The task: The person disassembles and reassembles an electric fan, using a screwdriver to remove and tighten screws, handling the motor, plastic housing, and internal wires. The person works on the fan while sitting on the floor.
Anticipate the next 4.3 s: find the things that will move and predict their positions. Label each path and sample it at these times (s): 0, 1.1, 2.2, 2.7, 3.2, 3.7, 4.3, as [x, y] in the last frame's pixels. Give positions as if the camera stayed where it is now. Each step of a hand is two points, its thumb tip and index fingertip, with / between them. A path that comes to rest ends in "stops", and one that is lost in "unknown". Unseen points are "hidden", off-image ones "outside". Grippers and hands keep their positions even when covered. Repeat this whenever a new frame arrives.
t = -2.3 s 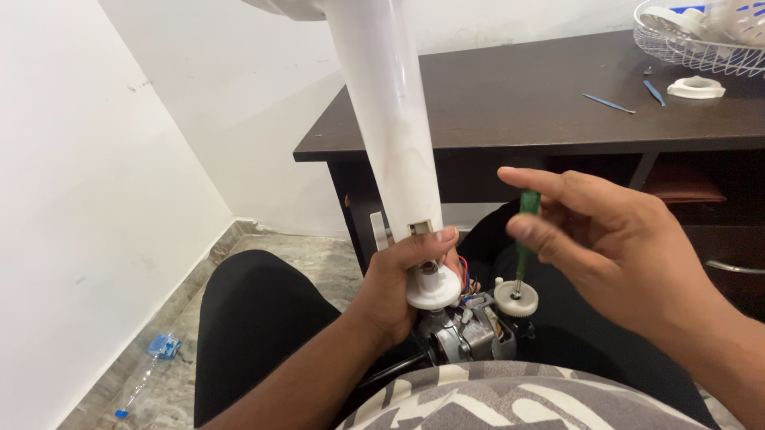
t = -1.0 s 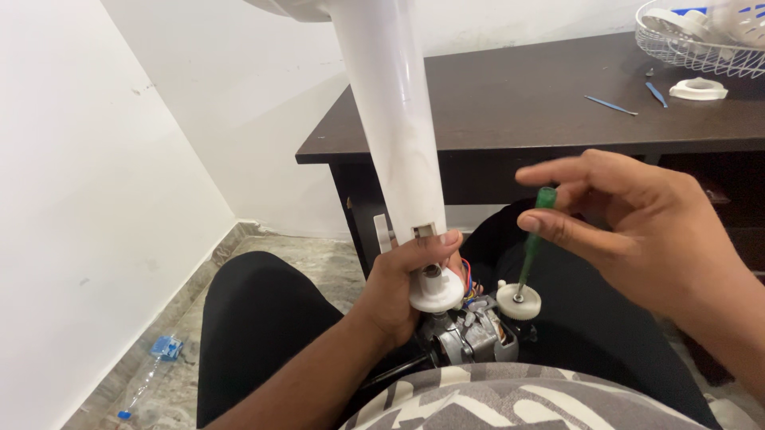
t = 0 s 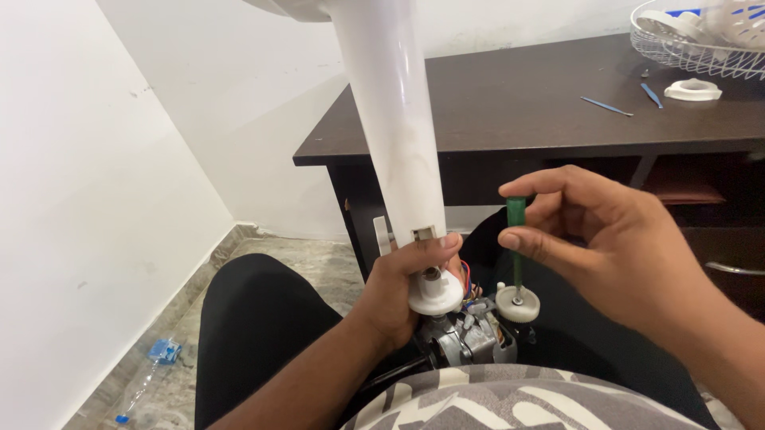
white fan body with exposed motor: [406, 179] [406, 180] [412, 182] [411, 182] [414, 185] [422, 186] [414, 183]
green screwdriver: [516, 245] [527, 243] [525, 245] [534, 243] [524, 246] [523, 249] [515, 246]
left hand: [452, 240]/[450, 268] [452, 239]/[446, 267] [458, 243]/[455, 263] [456, 242]/[453, 265] [460, 244]/[454, 263] [464, 248]/[463, 259] [457, 240]/[454, 260]
right hand: [516, 246]/[508, 199] [528, 233]/[513, 187] [525, 243]/[515, 194] [540, 245]/[514, 196] [527, 247]/[500, 210] [514, 260]/[500, 221] [507, 254]/[485, 210]

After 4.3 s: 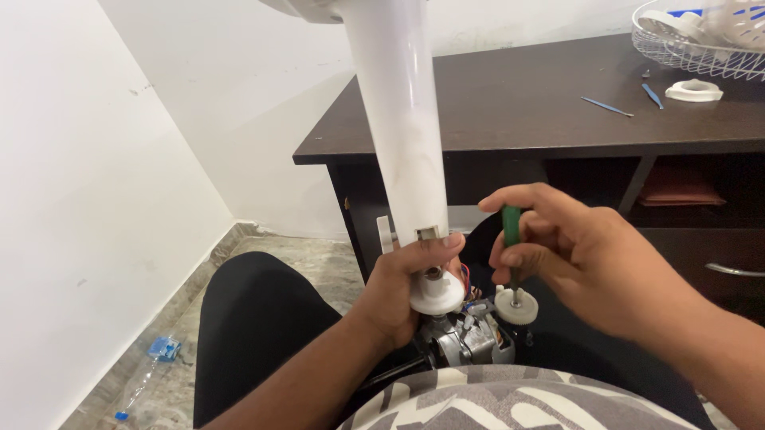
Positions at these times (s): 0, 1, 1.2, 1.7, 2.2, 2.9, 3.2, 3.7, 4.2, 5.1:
white fan body with exposed motor: [412, 182] [404, 177] [405, 177] [405, 176] [409, 177] [424, 175] [425, 171] [388, 170] [376, 174] [325, 172]
green screwdriver: [513, 245] [528, 231] [528, 233] [521, 233] [521, 237] [532, 247] [533, 244] [532, 251] [567, 145] [530, 119]
left hand: [455, 239]/[452, 259] [448, 234]/[438, 259] [450, 234]/[437, 260] [449, 233]/[439, 259] [453, 235]/[440, 259] [464, 236]/[454, 256] [466, 236]/[456, 253] [434, 224]/[434, 248] [422, 225]/[424, 262] [361, 201]/[377, 241]
right hand: [505, 253]/[483, 209] [522, 230]/[514, 218] [517, 235]/[524, 216] [519, 235]/[494, 184] [515, 245]/[494, 200] [519, 259]/[509, 221] [521, 262]/[517, 215] [520, 266]/[528, 224] [548, 153]/[572, 146] [521, 236]/[506, 203]

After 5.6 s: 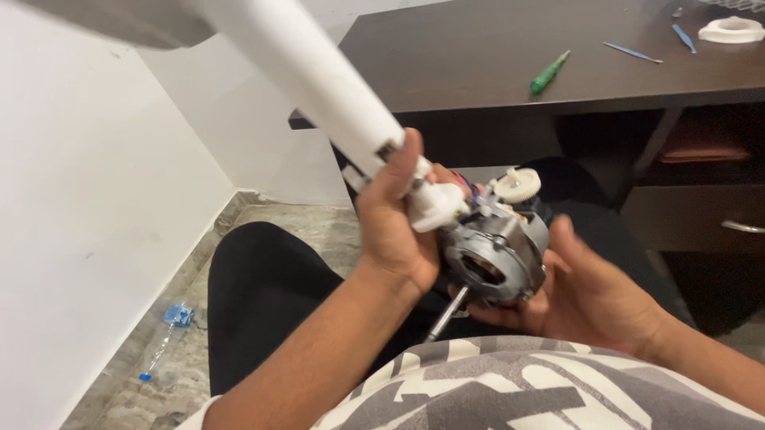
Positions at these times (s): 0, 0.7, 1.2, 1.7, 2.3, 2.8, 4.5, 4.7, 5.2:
white fan body with exposed motor: [347, 113] [359, 166] [354, 175] [356, 178] [353, 190] [372, 174] [352, 211] [347, 204] [379, 105]
left hand: [406, 136]/[423, 179] [444, 184]/[472, 207] [424, 179]/[483, 242] [428, 187]/[474, 272] [460, 278]/[437, 289] [418, 265]/[387, 244] unknown
right hand: [561, 216]/[482, 243] [577, 210]/[523, 217] [577, 206]/[518, 216] [592, 207]/[526, 215] [599, 203]/[524, 215] [619, 203]/[533, 221] [601, 202]/[528, 217] [600, 195]/[527, 208] [557, 259]/[508, 224]

